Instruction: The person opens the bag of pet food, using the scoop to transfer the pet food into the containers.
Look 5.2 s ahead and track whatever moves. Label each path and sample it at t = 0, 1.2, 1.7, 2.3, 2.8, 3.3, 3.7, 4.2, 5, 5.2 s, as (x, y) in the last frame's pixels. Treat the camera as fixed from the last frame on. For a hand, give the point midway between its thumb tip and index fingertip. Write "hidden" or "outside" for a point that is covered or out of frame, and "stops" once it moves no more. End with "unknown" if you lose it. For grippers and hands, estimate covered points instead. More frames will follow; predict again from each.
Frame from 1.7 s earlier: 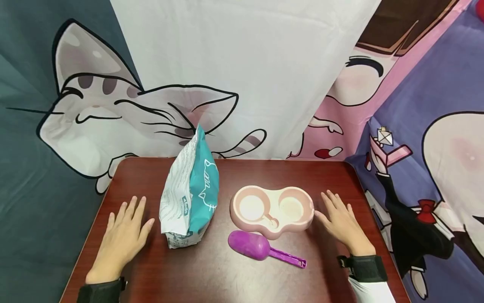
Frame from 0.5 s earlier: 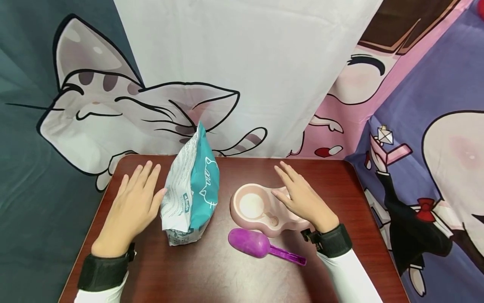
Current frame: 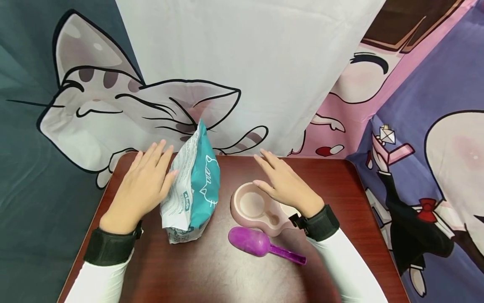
left hand: (168, 160) (188, 132) (192, 128) (193, 130) (192, 129) (192, 130) (193, 131) (186, 135) stops
right hand: (249, 169) (207, 141) (201, 136) stops

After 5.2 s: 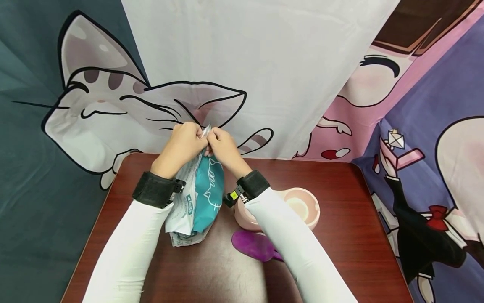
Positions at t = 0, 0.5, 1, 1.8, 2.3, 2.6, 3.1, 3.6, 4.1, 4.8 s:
left hand: (191, 141) (190, 142) (189, 143) (189, 156) (183, 157) (185, 162) (188, 171) (184, 170) (176, 167) (163, 158)
right hand: (202, 138) (200, 142) (204, 145) (199, 156) (201, 159) (196, 161) (199, 165) (201, 171) (215, 171) (241, 169)

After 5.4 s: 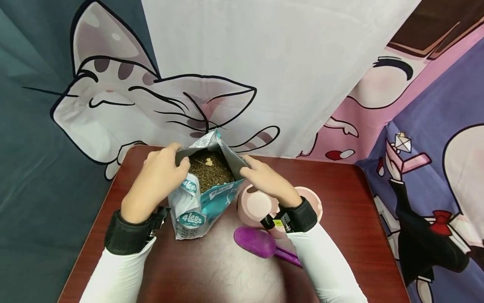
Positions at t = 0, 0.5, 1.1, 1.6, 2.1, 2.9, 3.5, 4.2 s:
teal and white pet food bag: (204, 185) (204, 186) (198, 181) (194, 177) (197, 182) stops
left hand: (178, 151) (176, 150) (179, 139) (192, 150) (205, 174) (201, 168) (201, 158) (201, 158)
right hand: (233, 163) (229, 173) (220, 180) (207, 195) (220, 209) (263, 225) (278, 255) (279, 255)

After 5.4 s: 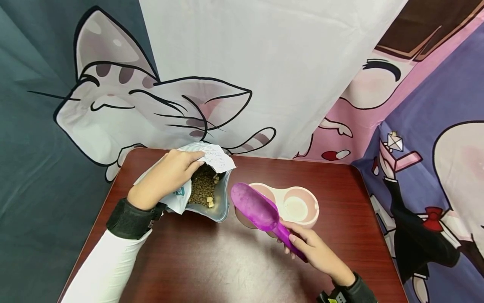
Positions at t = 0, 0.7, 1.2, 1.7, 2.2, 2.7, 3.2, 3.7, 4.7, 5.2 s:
purple plastic scoop: (265, 216) (249, 209) (240, 203) (231, 199) (221, 198) (215, 195) (213, 196) (216, 196) (221, 199) (222, 200)
left hand: (197, 162) (197, 165) (198, 168) (199, 170) (200, 170) (201, 170) (200, 173) (202, 168) (200, 162) (200, 162)
right hand: (277, 229) (264, 217) (251, 212) (241, 209) (226, 205) (216, 201) (212, 200) (217, 201) (230, 209) (233, 214)

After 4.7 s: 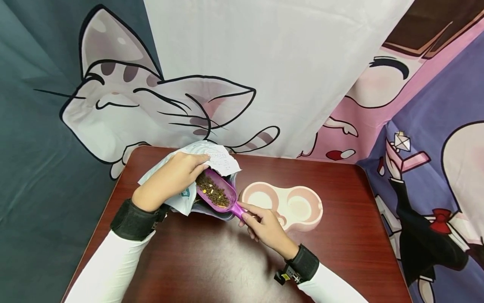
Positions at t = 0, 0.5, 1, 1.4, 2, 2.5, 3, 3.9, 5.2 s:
purple plastic scoop: (224, 198) (225, 199) (226, 201) (249, 205) (273, 207) (279, 211) (282, 208) (282, 199) (275, 202)
right hand: (233, 208) (236, 213) (241, 216) (264, 220) (286, 219) (288, 220) (290, 213) (285, 203) (292, 209)

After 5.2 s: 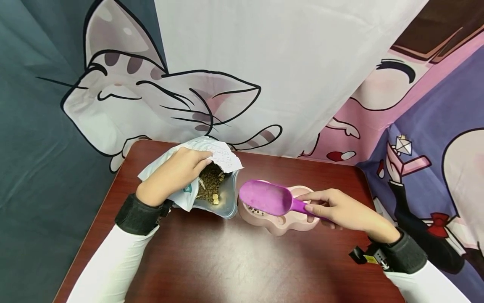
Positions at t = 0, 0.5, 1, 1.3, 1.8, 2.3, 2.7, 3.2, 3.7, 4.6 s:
purple plastic scoop: (278, 200) (251, 205) (236, 195) (234, 196) (227, 195) (222, 194) (220, 193) (221, 194) (226, 194) (227, 196)
right hand: (294, 208) (267, 210) (246, 207) (243, 206) (230, 198) (222, 197) (221, 197) (224, 200) (232, 204) (238, 212)

